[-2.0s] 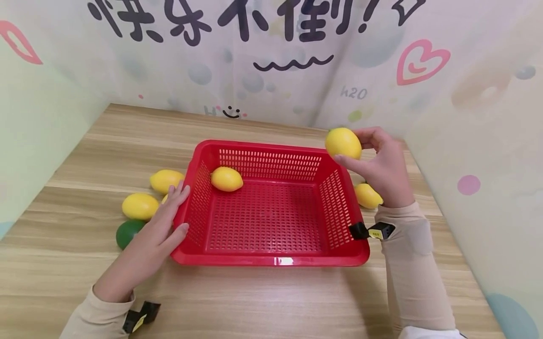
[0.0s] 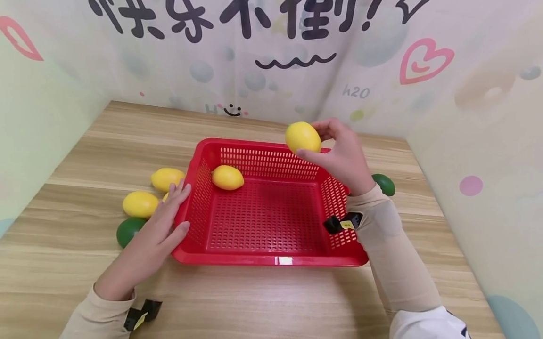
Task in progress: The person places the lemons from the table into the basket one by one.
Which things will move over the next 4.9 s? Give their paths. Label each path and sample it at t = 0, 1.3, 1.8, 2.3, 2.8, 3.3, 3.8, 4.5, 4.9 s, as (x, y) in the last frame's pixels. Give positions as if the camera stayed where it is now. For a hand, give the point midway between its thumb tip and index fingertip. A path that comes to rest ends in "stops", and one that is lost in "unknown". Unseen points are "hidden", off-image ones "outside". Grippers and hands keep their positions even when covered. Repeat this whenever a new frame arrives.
yellow lemon: (303, 138) (277, 144) (264, 151) (257, 155) (249, 160) (243, 167) (242, 171) (237, 178) (235, 184)
right hand: (301, 140) (275, 146) (262, 151) (255, 156) (247, 162) (241, 167) (239, 173) (235, 180) (234, 185)

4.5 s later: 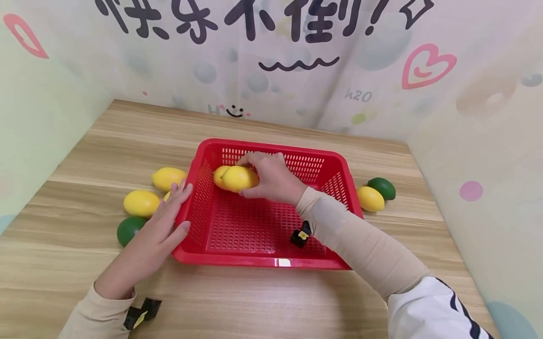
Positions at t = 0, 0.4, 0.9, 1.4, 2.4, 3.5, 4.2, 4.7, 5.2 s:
yellow lemon: (239, 179) (237, 185) (236, 190) (233, 194) (232, 197) (227, 200) stops
right hand: (237, 180) (236, 186) (234, 190) (232, 195) (230, 199) (225, 202) (224, 201) (225, 199) (237, 179)

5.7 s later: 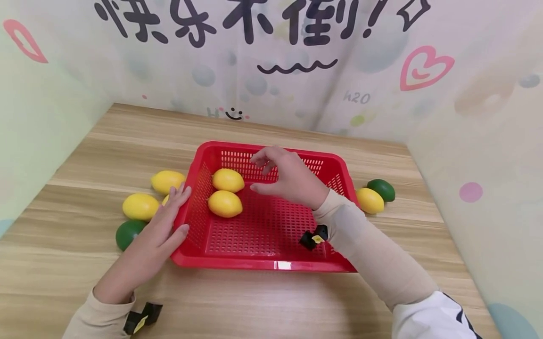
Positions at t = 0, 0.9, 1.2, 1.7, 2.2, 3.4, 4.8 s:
right hand: (251, 176) (297, 150) (314, 145) (328, 147) (339, 153) (354, 165) (362, 180)

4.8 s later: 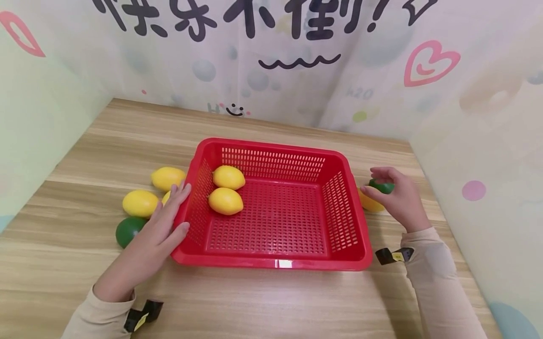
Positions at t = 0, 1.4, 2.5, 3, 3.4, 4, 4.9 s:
right hand: (365, 179) (370, 192) (369, 196) (369, 198) (369, 199) (373, 197) (379, 195)

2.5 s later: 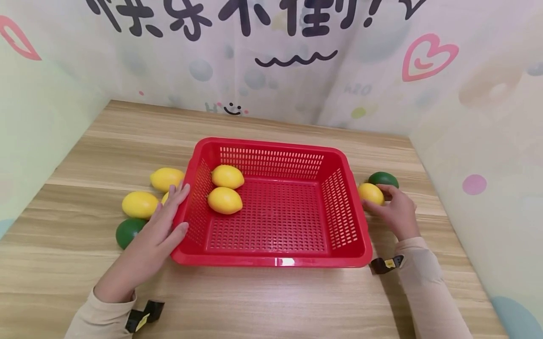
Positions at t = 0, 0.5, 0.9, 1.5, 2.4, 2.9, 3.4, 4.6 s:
yellow lemon: (370, 196) (370, 196) (371, 196) (374, 194) (378, 191) (382, 188) (384, 186) (386, 163)
right hand: (369, 193) (369, 194) (369, 195) (372, 193) (378, 191) (382, 188) (384, 184) (385, 162)

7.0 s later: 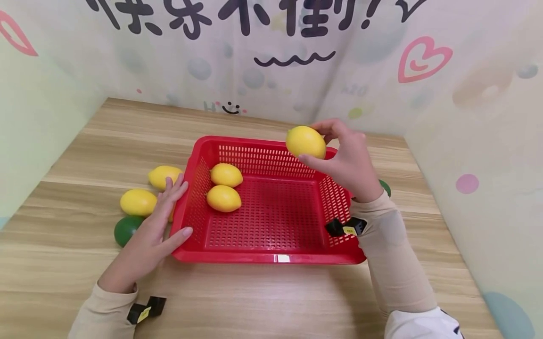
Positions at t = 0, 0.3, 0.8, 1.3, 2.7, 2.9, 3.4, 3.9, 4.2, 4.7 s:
yellow lemon: (305, 144) (301, 144) (285, 153) (267, 169) (247, 195) (246, 198) (241, 208) (239, 216) (237, 220) (236, 223)
right hand: (305, 142) (298, 143) (283, 152) (266, 168) (245, 195) (243, 198) (239, 208) (237, 217) (235, 220) (234, 224)

